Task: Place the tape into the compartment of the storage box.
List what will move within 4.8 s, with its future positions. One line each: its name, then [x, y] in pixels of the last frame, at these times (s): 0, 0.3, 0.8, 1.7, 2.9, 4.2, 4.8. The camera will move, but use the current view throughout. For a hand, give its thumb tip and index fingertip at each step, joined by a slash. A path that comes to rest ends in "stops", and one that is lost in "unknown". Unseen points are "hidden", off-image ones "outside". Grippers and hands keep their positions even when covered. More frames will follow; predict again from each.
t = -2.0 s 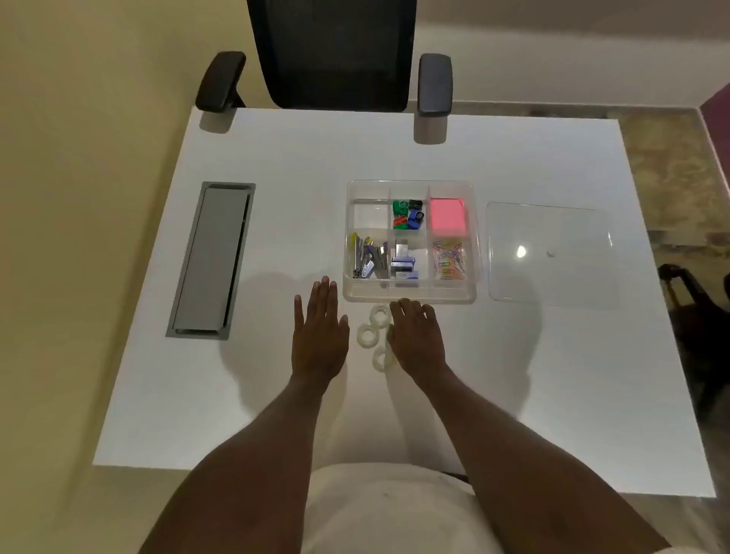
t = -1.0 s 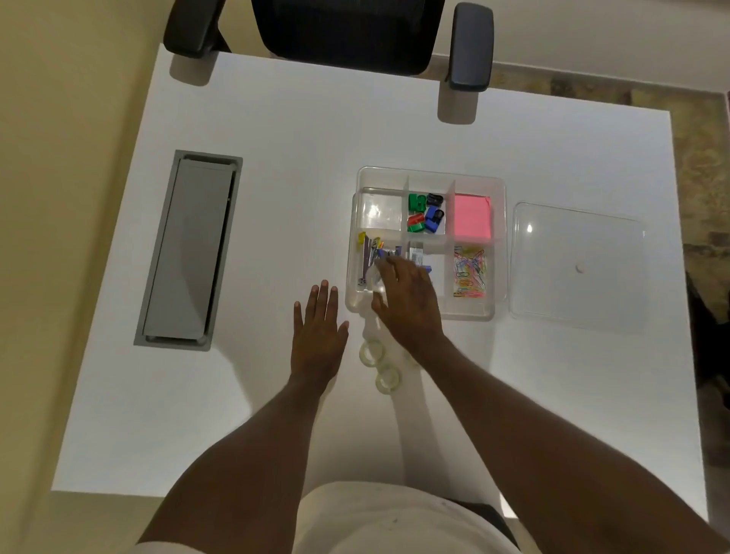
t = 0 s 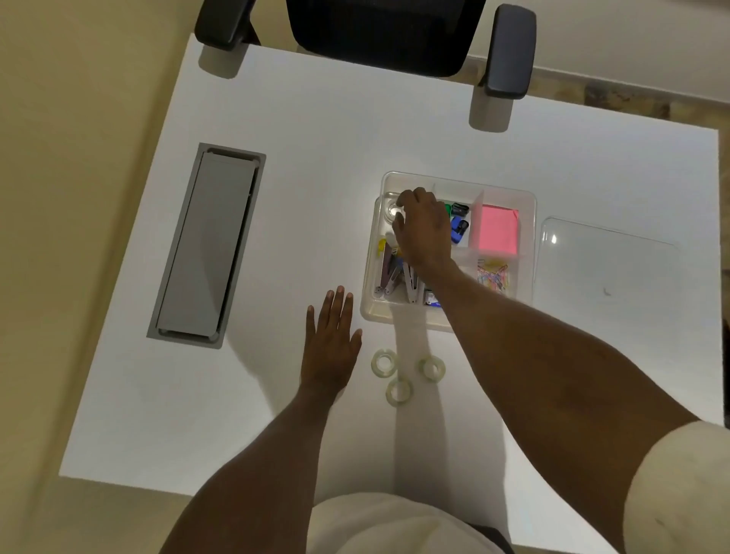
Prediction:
clear tape roll: [384, 363] [384, 363] [383, 365] [411, 222] stops
clear tape roll: [431, 368] [431, 368] [431, 368] [431, 368] [431, 368] [412, 217] [405, 226]
right hand: [406, 217]/[404, 207] [378, 301]/[382, 292] [371, 380]/[389, 345] [404, 237]/[416, 211] [420, 315]/[423, 309] [407, 233]/[420, 208] [389, 222]/[409, 203]

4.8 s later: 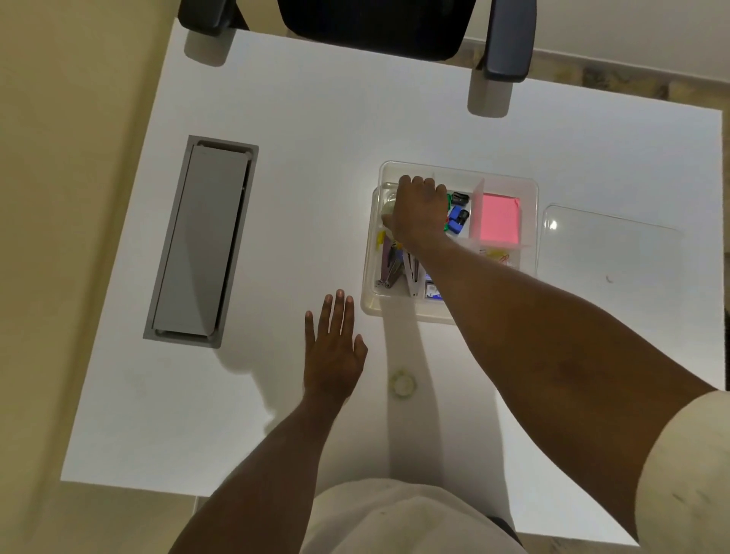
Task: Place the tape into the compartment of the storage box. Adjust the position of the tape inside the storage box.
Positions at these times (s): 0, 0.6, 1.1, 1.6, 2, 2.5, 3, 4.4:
clear tape roll: [403, 383] [403, 383] [403, 384] [402, 354] [400, 330] [421, 219] [410, 230] [404, 215]
left hand: [356, 335]/[344, 301] [358, 336]/[347, 298] [362, 340]/[347, 300] [363, 340]/[347, 300] [364, 339]/[346, 300] [364, 339]/[346, 299] [366, 343]/[350, 302] [388, 223]/[387, 191]
right hand: [387, 213]/[408, 193] [411, 287]/[416, 275] [400, 392]/[411, 366] [406, 395]/[396, 366] [396, 353]/[404, 319] [416, 233]/[428, 206] [420, 223]/[428, 201] [414, 208]/[413, 197]

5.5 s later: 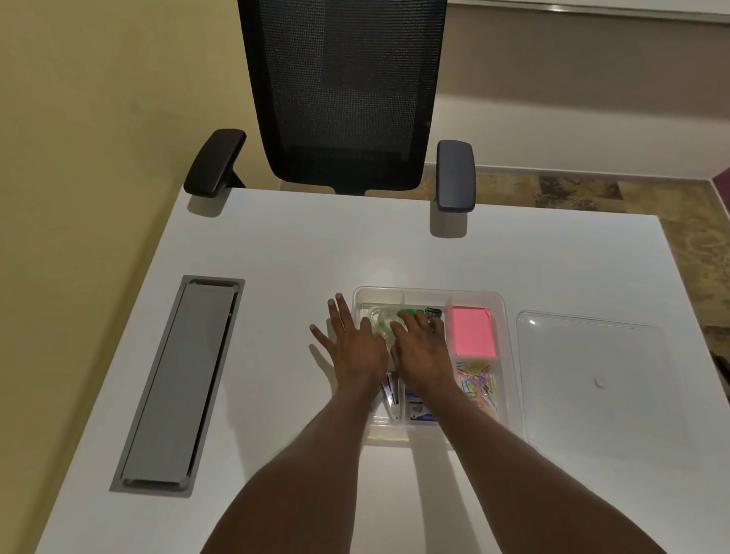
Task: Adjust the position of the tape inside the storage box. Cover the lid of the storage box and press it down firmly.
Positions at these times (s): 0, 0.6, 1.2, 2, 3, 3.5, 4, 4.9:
left hand: [376, 330]/[371, 325] [382, 327]/[372, 309] [364, 337]/[362, 326] [374, 336]/[367, 332] [378, 328]/[380, 315] [384, 318]/[383, 317] [384, 338]/[381, 314] [417, 475]/[419, 429]
right hand: [397, 348]/[396, 332] [392, 346]/[388, 320] [398, 345]/[397, 331] [391, 351]/[393, 346] [396, 360]/[395, 335] [396, 374]/[402, 341] [432, 371]/[438, 345] [525, 489]/[517, 458]

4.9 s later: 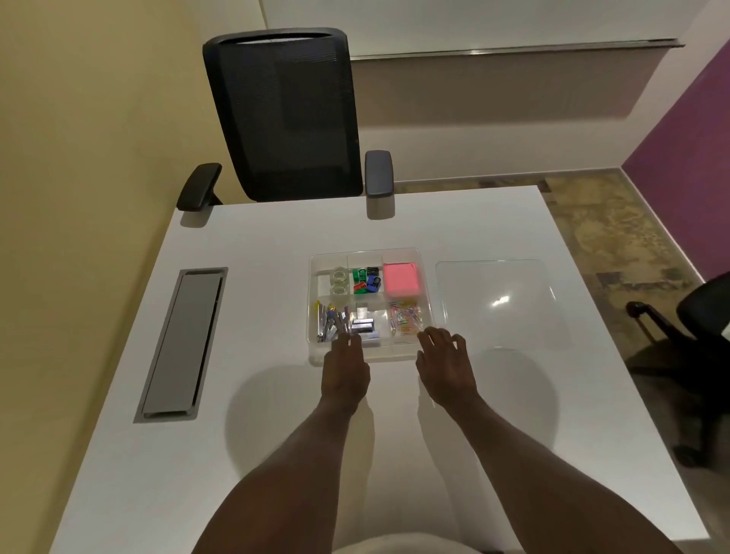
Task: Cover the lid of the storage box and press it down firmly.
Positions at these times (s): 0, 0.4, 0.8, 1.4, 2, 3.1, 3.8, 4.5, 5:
clear plastic box lid: [500, 302] [500, 302] [500, 302] [500, 302] [504, 307] [426, 250] [376, 268] [370, 293] [368, 289]
left hand: [355, 358]/[356, 331] [424, 352]/[423, 329] [469, 331]/[461, 316] [460, 298]/[443, 285] [450, 302]/[442, 296] [340, 259]/[344, 252] [295, 272]/[297, 272] [311, 293]/[307, 292] [307, 290]/[309, 292]
right hand: [426, 352]/[423, 337] [498, 360]/[496, 347] [541, 327]/[540, 312] [547, 291]/[564, 286] [564, 292]/[563, 297] [505, 238]/[498, 240] [455, 249]/[456, 255] [431, 282]/[435, 283] [422, 276]/[425, 278]

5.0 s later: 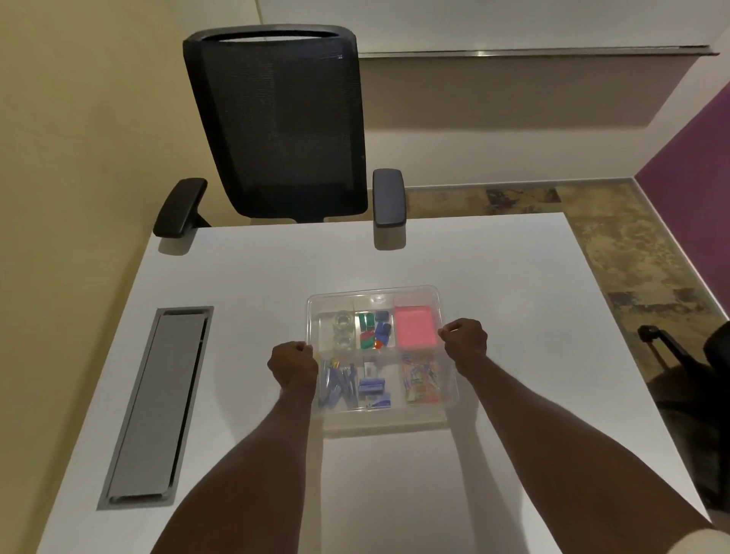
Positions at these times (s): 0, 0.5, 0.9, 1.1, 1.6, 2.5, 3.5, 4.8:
clear plastic box lid: [379, 346] [379, 349] [386, 386] stops
left hand: [307, 350]/[309, 350] [310, 350]/[309, 350] [315, 390]/[311, 395] [350, 371]/[331, 350] [422, 358]/[419, 321] [411, 359]/[428, 323] [374, 425]/[369, 391] [333, 358]/[318, 332]
right hand: [442, 332]/[445, 334] [445, 341]/[450, 341] [453, 371]/[458, 370] [443, 371]/[460, 356] [420, 364]/[440, 329] [427, 418]/[442, 387] [435, 421]/[447, 391] [390, 363]/[403, 328]

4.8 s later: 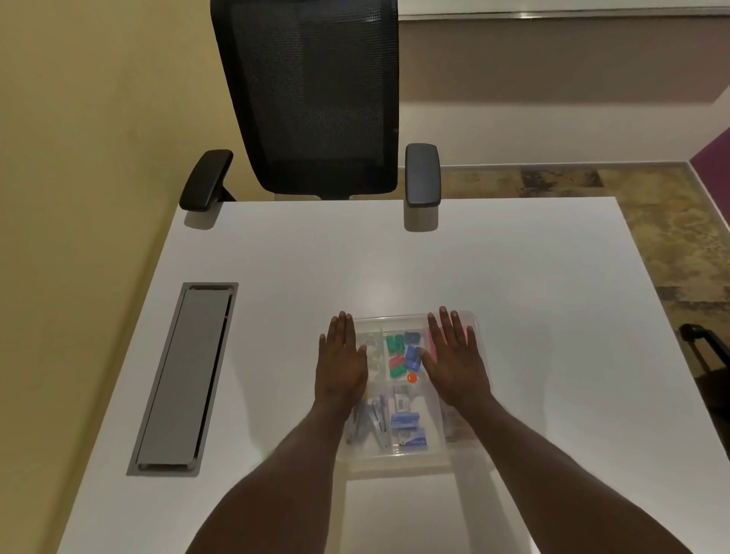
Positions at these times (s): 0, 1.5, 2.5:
clear plastic box lid: [412, 379] [411, 390] [404, 321]
left hand: [360, 343]/[344, 315] [406, 466]/[398, 418] [389, 376]/[388, 341]
right hand: [419, 351]/[435, 315] [428, 487]/[427, 442] [421, 403]/[422, 366]

